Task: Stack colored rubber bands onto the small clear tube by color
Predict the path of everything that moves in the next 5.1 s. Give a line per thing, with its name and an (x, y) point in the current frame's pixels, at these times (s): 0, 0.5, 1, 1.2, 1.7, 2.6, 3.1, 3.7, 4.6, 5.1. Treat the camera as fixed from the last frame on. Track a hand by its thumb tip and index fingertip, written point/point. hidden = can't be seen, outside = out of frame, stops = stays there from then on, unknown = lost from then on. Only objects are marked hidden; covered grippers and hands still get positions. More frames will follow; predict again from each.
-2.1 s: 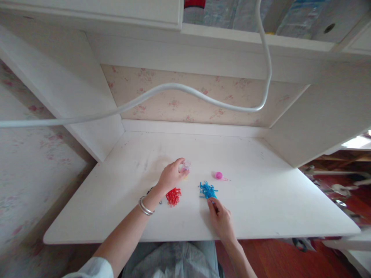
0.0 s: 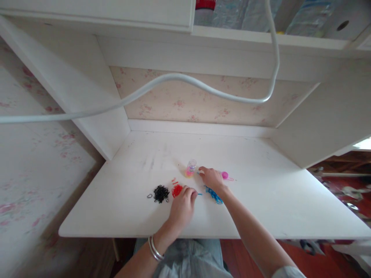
blue rubber band: (198, 171) (201, 168) (198, 156) hidden hidden hidden hidden hidden hidden hidden
blue rubber band: (200, 195) (193, 162) hidden hidden hidden hidden hidden hidden hidden hidden
blue rubber band: hidden hidden hidden hidden hidden (221, 202) (226, 198) (196, 161) hidden hidden
blue rubber band: hidden hidden hidden hidden hidden hidden hidden (203, 205) (193, 165) hidden
left hand: (196, 192)/(197, 195) (189, 160)/(192, 161) (188, 170)/(191, 171) (190, 190)/(193, 193) (200, 197)/(200, 196) (208, 190)/(207, 190) (202, 190)/(201, 191) (200, 204)/(202, 207) (190, 166)/(191, 167) (190, 160)/(191, 161)
right hand: (201, 173)/(200, 170) (204, 171)/(202, 171) (198, 159)/(197, 159) (196, 160)/(194, 160) (216, 187)/(214, 188) (224, 205)/(220, 204) (228, 201)/(226, 201) (201, 162)/(200, 163) (218, 203)/(217, 201) (220, 203)/(217, 199)

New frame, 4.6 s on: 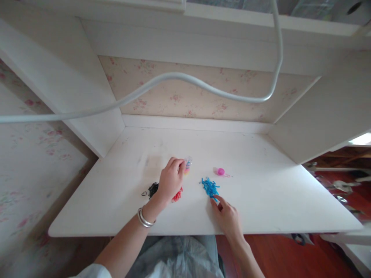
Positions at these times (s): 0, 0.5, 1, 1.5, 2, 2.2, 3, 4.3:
blue rubber band: hidden hidden (211, 183) (191, 159) hidden hidden hidden hidden
left hand: (185, 164)/(186, 164) (185, 158)/(187, 158) (200, 200)/(203, 198) (204, 199)/(205, 197) (206, 200)/(205, 199) (203, 196)/(203, 197) (196, 161)/(196, 162) (195, 199)/(198, 195)
right hand: (213, 201)/(213, 198) (215, 200)/(212, 196) (214, 185)/(211, 184) (196, 161)/(193, 160) (213, 182)/(211, 183) (218, 200)/(216, 198) (220, 202)/(217, 199) (194, 158)/(192, 160)

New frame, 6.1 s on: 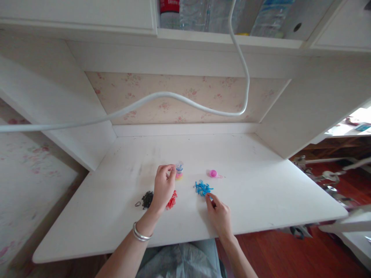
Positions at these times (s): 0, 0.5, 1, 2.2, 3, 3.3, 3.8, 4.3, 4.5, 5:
blue rubber band: hidden hidden hidden hidden (217, 193) (216, 194) (215, 193) (196, 176) (182, 166) hidden
left hand: (174, 168)/(176, 167) (185, 207)/(187, 208) (181, 211)/(186, 208) (196, 196)/(196, 195) (194, 191)/(195, 192) (179, 169)/(181, 171) (177, 164)/(179, 166) (184, 202)/(187, 204) (183, 212)/(186, 216) (183, 212)/(186, 216)

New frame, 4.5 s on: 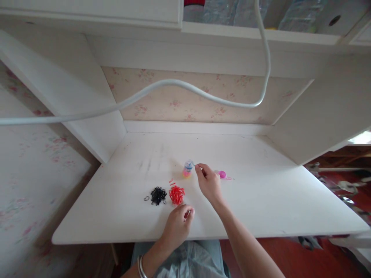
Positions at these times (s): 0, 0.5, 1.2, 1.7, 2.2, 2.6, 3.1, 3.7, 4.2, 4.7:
blue rubber band: hidden hidden hidden hidden hidden hidden (222, 189) (189, 161) hidden hidden
left hand: (192, 210)/(195, 214) (191, 210)/(195, 214) (208, 195)/(206, 194) (202, 186)/(203, 188) (189, 162)/(191, 161) (185, 167)/(187, 166) (195, 203)/(198, 204) (192, 207)/(195, 207) (195, 203)/(199, 204) (205, 193)/(205, 191)
right hand: (198, 167)/(195, 168) (205, 165)/(202, 169) (215, 202)/(213, 199) (215, 200)/(213, 199) (219, 200)/(216, 201) (223, 198)/(219, 199) (228, 188)/(224, 192) (194, 158)/(191, 162) (213, 192)/(212, 195) (219, 201)/(215, 199)

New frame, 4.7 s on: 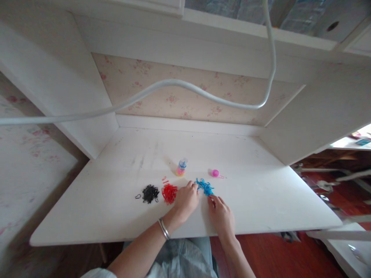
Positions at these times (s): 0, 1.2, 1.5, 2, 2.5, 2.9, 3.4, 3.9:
blue rubber band: hidden hidden hidden (215, 193) (192, 162) hidden hidden hidden
blue rubber band: hidden hidden hidden hidden hidden (189, 201) (184, 163) hidden
left hand: (198, 191)/(198, 189) (182, 161)/(182, 161) (182, 167)/(183, 167) (197, 196)/(198, 194) (194, 196)/(195, 198) (186, 202)/(188, 204) (179, 162)/(181, 162) (181, 166)/(183, 167)
right hand: (211, 199)/(207, 197) (213, 203)/(210, 200) (217, 202)/(213, 201) (221, 195)/(218, 195) (198, 164)/(194, 164) (192, 161)/(189, 160) (209, 198)/(208, 194) (210, 200)/(208, 199)

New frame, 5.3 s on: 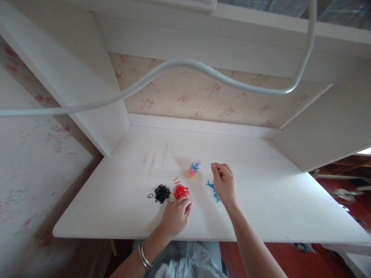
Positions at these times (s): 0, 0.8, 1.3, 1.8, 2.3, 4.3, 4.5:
blue rubber band: hidden hidden (229, 201) (237, 205) (243, 200) hidden hidden
left hand: (191, 205)/(192, 207) (220, 203)/(219, 203) (214, 192)/(214, 192) (198, 165)/(198, 164) (193, 180)/(195, 180) (199, 213)/(202, 215) (210, 208)/(211, 208)
right hand: (214, 166)/(210, 167) (232, 205)/(228, 204) (234, 204)/(230, 204) (243, 205)/(239, 208) (250, 201)/(244, 203) (289, 256)/(287, 232) (243, 207)/(238, 203)

